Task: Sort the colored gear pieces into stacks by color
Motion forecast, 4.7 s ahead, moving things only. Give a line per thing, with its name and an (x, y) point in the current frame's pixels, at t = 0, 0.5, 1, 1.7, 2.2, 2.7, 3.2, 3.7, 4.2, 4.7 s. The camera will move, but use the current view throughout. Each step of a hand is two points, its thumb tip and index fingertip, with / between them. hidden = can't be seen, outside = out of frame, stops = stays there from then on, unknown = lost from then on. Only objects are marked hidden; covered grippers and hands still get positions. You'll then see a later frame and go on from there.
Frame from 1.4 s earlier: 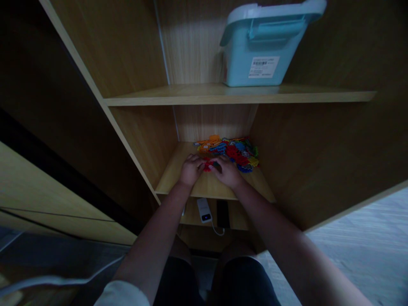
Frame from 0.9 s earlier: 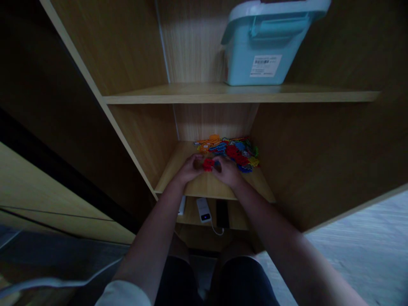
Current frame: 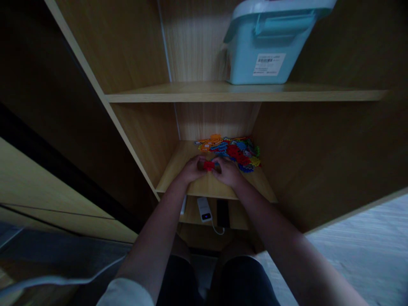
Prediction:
red gear piece: (244, 159) (244, 159) (244, 159) (233, 156) (224, 154) (214, 160) (211, 162) (210, 160) (208, 163) (207, 164)
left hand: (208, 172)/(207, 160) (208, 172)/(207, 160) (208, 172)/(206, 161) (205, 172)/(206, 162) (207, 173)/(207, 161) (210, 164)/(208, 156) (208, 163)/(211, 162) (207, 166)/(207, 155) (208, 172)/(206, 157) (208, 172)/(207, 158)
right hand: (212, 170)/(212, 163) (212, 170)/(212, 163) (210, 169)/(211, 162) (232, 161)/(232, 158) (227, 157)/(224, 151) (218, 162)/(217, 161) (212, 166)/(212, 160) (215, 164)/(214, 161) (212, 168)/(212, 167) (212, 170)/(212, 166)

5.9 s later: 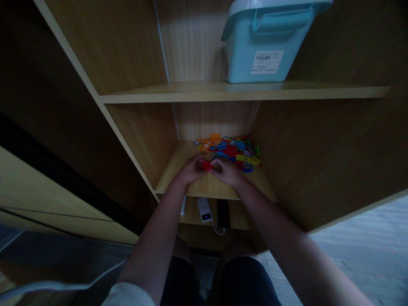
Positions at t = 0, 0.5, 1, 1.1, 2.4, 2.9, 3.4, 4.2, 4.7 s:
left hand: (208, 172)/(206, 158) (207, 172)/(206, 158) (207, 169)/(205, 158) (205, 167)/(204, 158) (204, 159)/(208, 158) (202, 162)/(200, 153) (207, 173)/(205, 159) stops
right hand: (211, 170)/(210, 166) (233, 160)/(236, 156) (237, 161)/(234, 156) (236, 160)/(230, 156) (215, 163)/(216, 160) (213, 164)/(216, 161) (211, 168)/(212, 163) (217, 161)/(217, 160) (223, 162)/(225, 157)

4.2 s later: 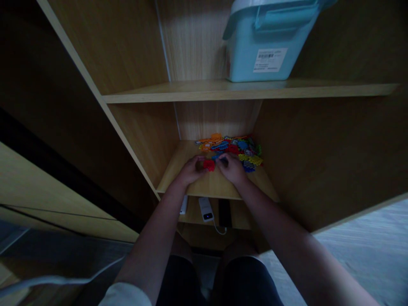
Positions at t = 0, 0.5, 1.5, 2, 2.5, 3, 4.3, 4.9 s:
red gear piece: hidden hidden (228, 153) (220, 155) (210, 163) stops
right hand: (218, 161)/(219, 159) (225, 161)/(227, 156) (230, 161)/(226, 158) (227, 159)/(224, 156) (213, 166)/(212, 162) (214, 163)/(215, 161) (212, 167)/(213, 164) (227, 158)/(227, 158)

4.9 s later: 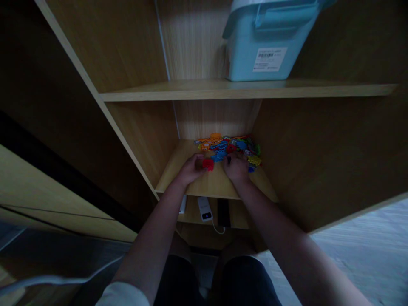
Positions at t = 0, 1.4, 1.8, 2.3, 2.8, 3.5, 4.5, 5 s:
red gear piece: hidden hidden hidden (230, 153) (211, 160) (208, 159) stops
left hand: (207, 169)/(205, 157) (203, 167)/(203, 158) (204, 167)/(203, 158) (203, 167)/(203, 158) (206, 163)/(205, 156) (203, 160)/(206, 157) (208, 170)/(204, 156) (209, 169)/(205, 157)
right hand: (226, 157)/(227, 158) (226, 163)/(228, 159) (221, 157)/(228, 153) (227, 155)/(228, 156) (218, 161)/(214, 158) (212, 164)/(211, 160) (213, 165)/(213, 164) (211, 166)/(212, 164)

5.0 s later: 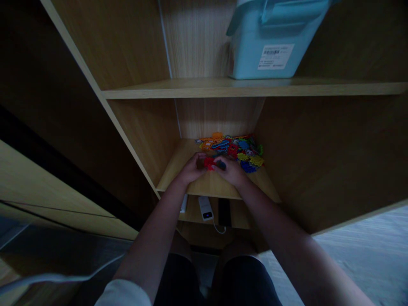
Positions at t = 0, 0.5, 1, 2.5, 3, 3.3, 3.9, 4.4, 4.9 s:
red gear piece: hidden hidden hidden (227, 160) (226, 154) (213, 159) (210, 160) stops
left hand: (210, 169)/(206, 156) (210, 168)/(207, 156) (208, 166)/(206, 156) (206, 166)/(205, 157) (205, 165)/(205, 155) (208, 163)/(208, 156) (205, 161)/(209, 158) (205, 164)/(204, 153) (210, 168)/(206, 156)
right hand: (213, 166)/(214, 163) (213, 166)/(213, 163) (223, 156)/(223, 157) (222, 161)/(227, 158) (227, 157)/(224, 155) (220, 162)/(217, 161) (214, 164)/(213, 160) stops

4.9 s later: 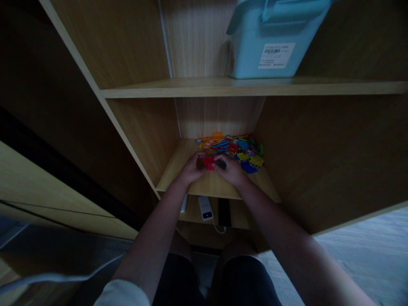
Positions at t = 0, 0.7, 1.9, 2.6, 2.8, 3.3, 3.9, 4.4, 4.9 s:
red gear piece: (233, 147) (233, 147) (230, 148) (211, 158) stops
left hand: (210, 168)/(206, 155) (209, 168)/(206, 156) (204, 164)/(204, 155) (207, 162)/(209, 157) (205, 161)/(210, 157) (202, 158)/(207, 154) (206, 165)/(205, 155) stops
right hand: (214, 164)/(214, 161) (214, 163)/(214, 160) (230, 150)/(229, 146) (216, 162)/(213, 163) (213, 164)/(210, 162) (213, 163)/(210, 159) (214, 163)/(214, 159) stops

